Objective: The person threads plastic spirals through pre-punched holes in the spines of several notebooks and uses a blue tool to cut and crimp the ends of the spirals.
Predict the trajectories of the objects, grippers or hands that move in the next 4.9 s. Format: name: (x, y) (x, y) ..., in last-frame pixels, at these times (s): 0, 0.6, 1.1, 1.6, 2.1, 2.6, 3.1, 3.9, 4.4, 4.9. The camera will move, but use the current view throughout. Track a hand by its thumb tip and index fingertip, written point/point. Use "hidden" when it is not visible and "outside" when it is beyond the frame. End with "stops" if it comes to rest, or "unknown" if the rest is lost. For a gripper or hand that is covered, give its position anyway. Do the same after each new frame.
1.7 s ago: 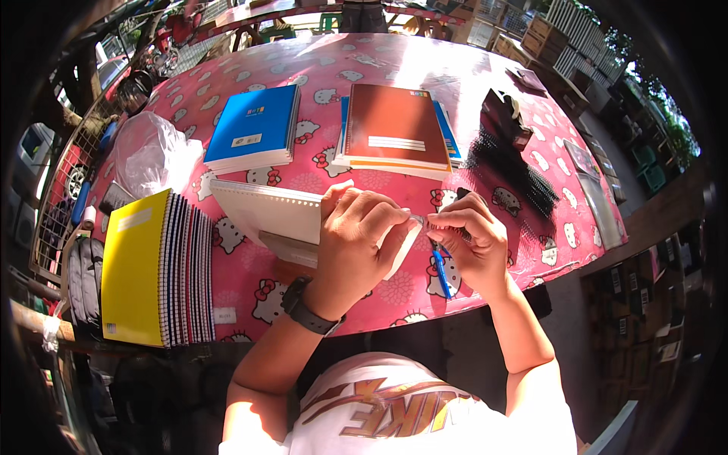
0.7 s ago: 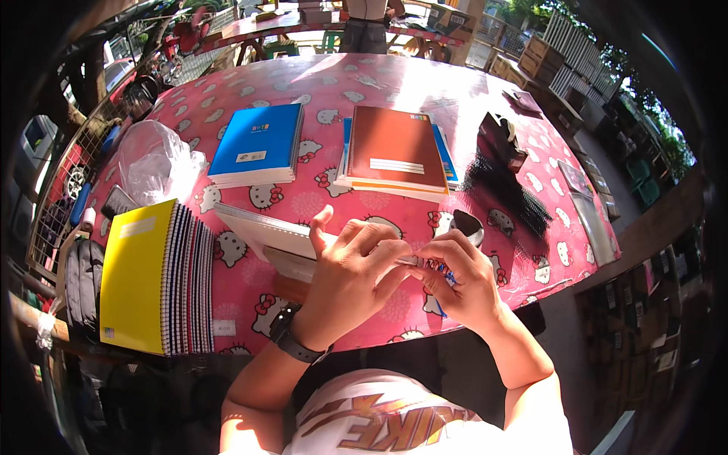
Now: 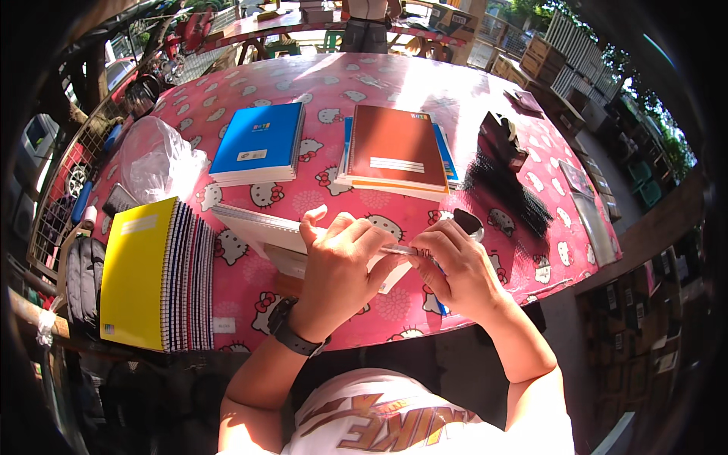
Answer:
white notebook: (298, 241) (298, 240) (296, 243) (296, 240) (296, 241) (299, 243) (293, 234) (292, 241) (275, 239) (269, 237)
black plastic spiral coil: (428, 254) (433, 252) (428, 258) (426, 254) (436, 255) (445, 256) (449, 270) (454, 292) (463, 298) (454, 286)
black rubber grip pad: (468, 222) (468, 222) (468, 222) (468, 222) (468, 222) (468, 222) (468, 222) (438, 222) (420, 258) (406, 251)
left hand: (401, 255)/(390, 245) (402, 256)/(389, 248) (405, 262)/(391, 253) (403, 258)/(390, 246) (392, 258)/(390, 247) (403, 265)/(403, 250) (421, 274)/(413, 258) (409, 281)/(396, 259) (386, 270)/(370, 256) (382, 266)/(358, 246)
right hand: (413, 260)/(417, 243) (433, 265)/(432, 248) (428, 268)/(431, 257) (422, 255)/(429, 236) (408, 268)/(401, 237) (448, 222)/(443, 213) (466, 266)/(457, 212) (462, 214)/(434, 221) (451, 250)/(405, 248) (438, 235)/(406, 236)

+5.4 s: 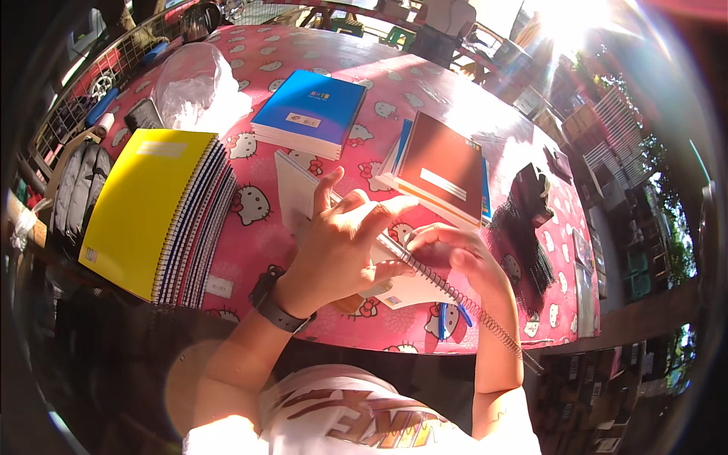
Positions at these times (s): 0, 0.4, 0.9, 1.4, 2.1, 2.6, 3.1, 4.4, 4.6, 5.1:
white notebook: (341, 233) (362, 248) (354, 246) (351, 250) (363, 247) (378, 260) (377, 258) (373, 265) (381, 263) (383, 260)
black plastic spiral coil: (469, 305) (456, 289) (437, 284) (426, 266) (417, 266) (428, 265) (415, 259) (401, 264) (406, 256) (409, 251)
black rubber grip pad: (438, 253) (466, 238) (437, 225) (418, 219) (418, 239) (432, 228) (419, 212) (332, 192) (336, 195) (485, 219)
wooden notebook stand: (355, 300) (352, 291) (347, 292) (337, 282) (347, 278) (348, 279) (346, 280) (343, 278) (343, 278) (346, 286)
left hand: (410, 273)/(407, 205) (399, 262)/(391, 172) (393, 258)/(374, 156) (364, 232)/(309, 129) (345, 218)/(297, 175) (338, 226)/(321, 196) (341, 229)/(321, 206) (310, 206)/(310, 174) (313, 206)/(311, 174) (334, 252)/(329, 214)
right hand: (472, 258)/(429, 245) (489, 255)/(420, 236) (455, 243)/(405, 222) (425, 227)/(397, 207) (466, 247)/(392, 224) (448, 245)/(405, 233) (448, 238)/(399, 225) (374, 198)/(347, 187) (365, 189)/(351, 182) (475, 227)/(488, 215)

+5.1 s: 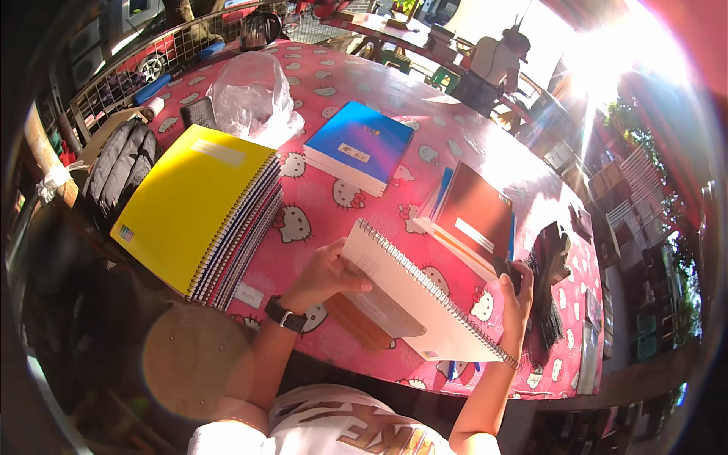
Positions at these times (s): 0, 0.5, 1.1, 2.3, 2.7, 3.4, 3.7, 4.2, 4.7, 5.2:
white notebook: (412, 298) (427, 259) (437, 259) (433, 272) (117, 307) (186, 203) (184, 199) (189, 194) stops
black plastic spiral coil: (437, 293) (443, 236) (458, 239) (465, 260) hidden (135, 181) (145, 168) stops
black rubber grip pad: (508, 273) (515, 325) stops
blue-handled cutting pliers: (460, 369) (462, 344) (404, 317) (466, 347) stops
red-brown notebook: (475, 213) (475, 213) (475, 213) (475, 213) (475, 213) (475, 213) (475, 213) (475, 213) (497, 222) (496, 268)
wooden notebook stand: (373, 316) (401, 296) (418, 287) (401, 306) (394, 300) stops
left hand: (368, 283)/(369, 248) (386, 282)/(367, 264) (370, 268)/(369, 248) (396, 273)/(386, 268) (152, 240)/(45, 157) (121, 218)/(120, 205) (108, 225)/(110, 209) (210, 294)/(178, 266) (303, 300)/(295, 271) (406, 280)/(404, 263)
right hand: (498, 279)/(510, 269) (437, 349)/(473, 328) (389, 351)/(407, 306) (475, 309)/(503, 287) (297, 127)/(227, 33) (249, 151)/(259, 143) (268, 153)/(284, 132) (432, 236)/(431, 224) (447, 224)/(447, 218) (447, 292)/(462, 259)

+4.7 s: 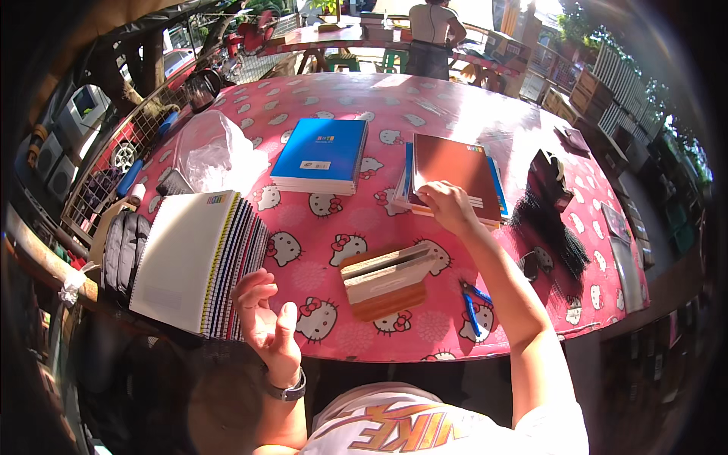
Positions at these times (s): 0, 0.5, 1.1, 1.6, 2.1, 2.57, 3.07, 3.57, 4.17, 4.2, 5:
red-brown notebook: (455, 174) (400, 217) (394, 240) (376, 269) (389, 271) (390, 270) (373, 264) (367, 262) (362, 267) stops
black plastic spiral coil: hidden hidden hidden hidden hidden (562, 214) (492, 285) (500, 299) (491, 304) (491, 304) (472, 318)
wooden notebook stand: (386, 281) (386, 281) (386, 281) (386, 281) (386, 281) (386, 281) (386, 281) (386, 281) (386, 281) (386, 281) (396, 264)
left hand: (292, 308)/(274, 286) (376, 261)/(371, 246) (313, 250)/(306, 209) (276, 239)/(281, 226) (281, 214)/(296, 206) (340, 238)/(298, 179) (471, 295)/(471, 264) (446, 301)/(461, 286) (455, 302)/(462, 268) (455, 302)/(460, 268) (441, 316)/(445, 290)
right hand: (423, 195)/(422, 189) (419, 259)/(421, 223) (441, 281)/(440, 270) (462, 252)/(462, 242) (527, 234)/(522, 232) (560, 224)/(563, 214) (492, 300)/(488, 274) (485, 306)/(482, 292) (480, 313)/(471, 295) (479, 310)/(471, 292) (469, 322)/(453, 310)

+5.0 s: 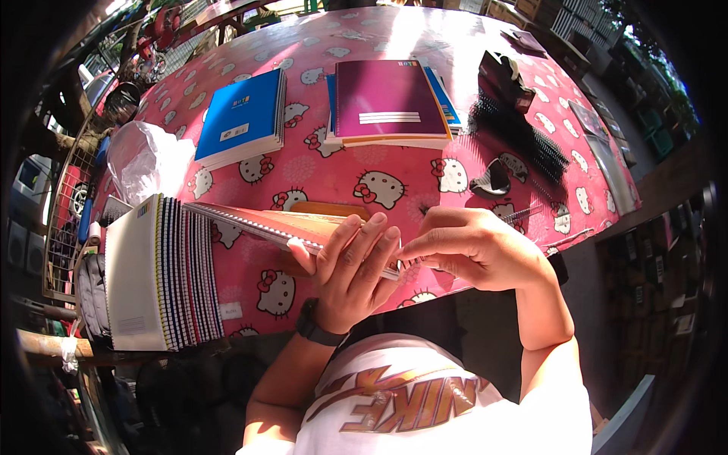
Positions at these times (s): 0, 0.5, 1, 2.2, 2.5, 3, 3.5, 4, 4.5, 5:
red-brown notebook: (293, 229) (296, 204) (289, 203) (291, 202) (291, 203) (295, 195) (292, 190) (295, 191) (301, 206) (288, 217)
black plastic spiral coil: (432, 257) (444, 189) (449, 190) (444, 196) (443, 187) (467, 178) (468, 182) (465, 185) (463, 191) (432, 228)
wooden notebook stand: (328, 213) (286, 246) (279, 253) stops
left hand: (398, 259)/(391, 229) (416, 214)/(394, 146) (387, 201)/(387, 194) (391, 207)/(387, 201) (395, 199)/(390, 190) (411, 200)/(404, 180) (413, 199)/(407, 184) (419, 207)/(409, 189) (416, 221)/(404, 210) (406, 239)/(403, 222)
right hand: (431, 262)/(403, 253) (432, 204)/(417, 185) (428, 201)/(422, 186) (426, 210)/(415, 196) (426, 197)/(417, 183) (433, 197)/(428, 179) (435, 204)/(434, 190) (433, 208)/(437, 196) (440, 216)/(449, 210) (414, 240)/(419, 229)

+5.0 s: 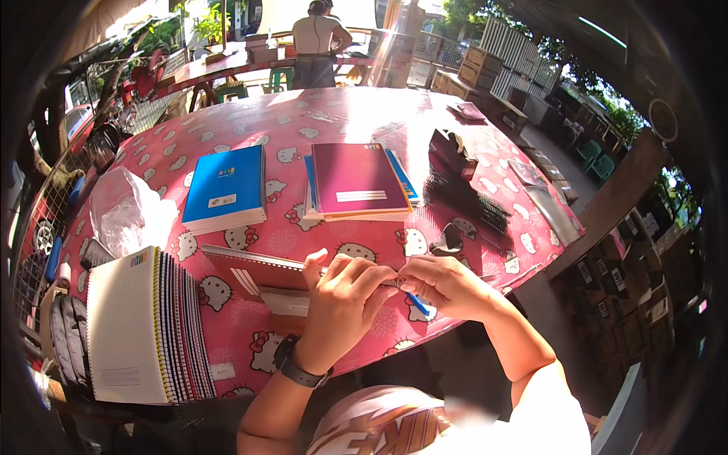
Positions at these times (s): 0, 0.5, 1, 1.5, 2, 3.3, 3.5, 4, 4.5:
black rubber grip pad: (447, 240) (450, 239) (429, 238) (399, 266) (399, 247) hidden hidden hidden hidden
red-brown notebook: (287, 279) (283, 278) (291, 276) (277, 282) (253, 275) (323, 263) stops
black plastic spiral coil: (406, 283) (430, 279) (426, 284) (428, 287) (425, 280) stops
left hand: (394, 288)/(391, 274) (391, 284)/(391, 273) (402, 288)/(392, 282) (383, 290)/(365, 279) (362, 299)/(347, 272) outside outside outside (322, 450)/(321, 452)
right hand: (400, 287)/(402, 280) (442, 239)/(455, 220) (420, 244)/(433, 234) (460, 252)/(389, 271) (396, 264)/(400, 237) (470, 368)/(443, 356) (470, 363)/(447, 350) (428, 361)/(413, 351) (396, 362)/(388, 355)

